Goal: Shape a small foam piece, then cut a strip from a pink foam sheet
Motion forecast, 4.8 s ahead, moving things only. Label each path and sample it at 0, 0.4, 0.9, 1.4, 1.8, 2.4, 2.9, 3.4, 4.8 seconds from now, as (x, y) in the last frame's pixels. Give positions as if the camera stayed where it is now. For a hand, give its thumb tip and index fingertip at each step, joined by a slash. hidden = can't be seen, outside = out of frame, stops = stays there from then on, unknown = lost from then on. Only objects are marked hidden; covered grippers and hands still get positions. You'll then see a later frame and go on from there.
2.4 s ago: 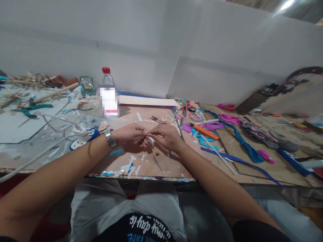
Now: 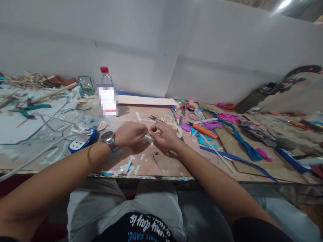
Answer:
left hand: (148, 133)/(147, 134) (149, 134)/(147, 135) (149, 133)/(144, 136) (148, 132)/(143, 138) (148, 134)/(143, 139) (148, 134)/(143, 139) (151, 135)/(146, 142) (150, 131)/(146, 140) (150, 133)/(146, 137)

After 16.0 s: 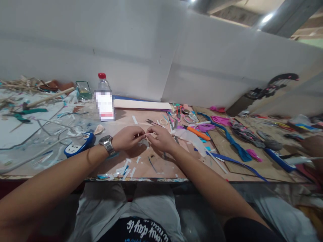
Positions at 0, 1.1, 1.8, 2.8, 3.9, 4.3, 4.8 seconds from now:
left hand: (146, 136)/(144, 138) (144, 129)/(144, 142) (145, 134)/(145, 137) stops

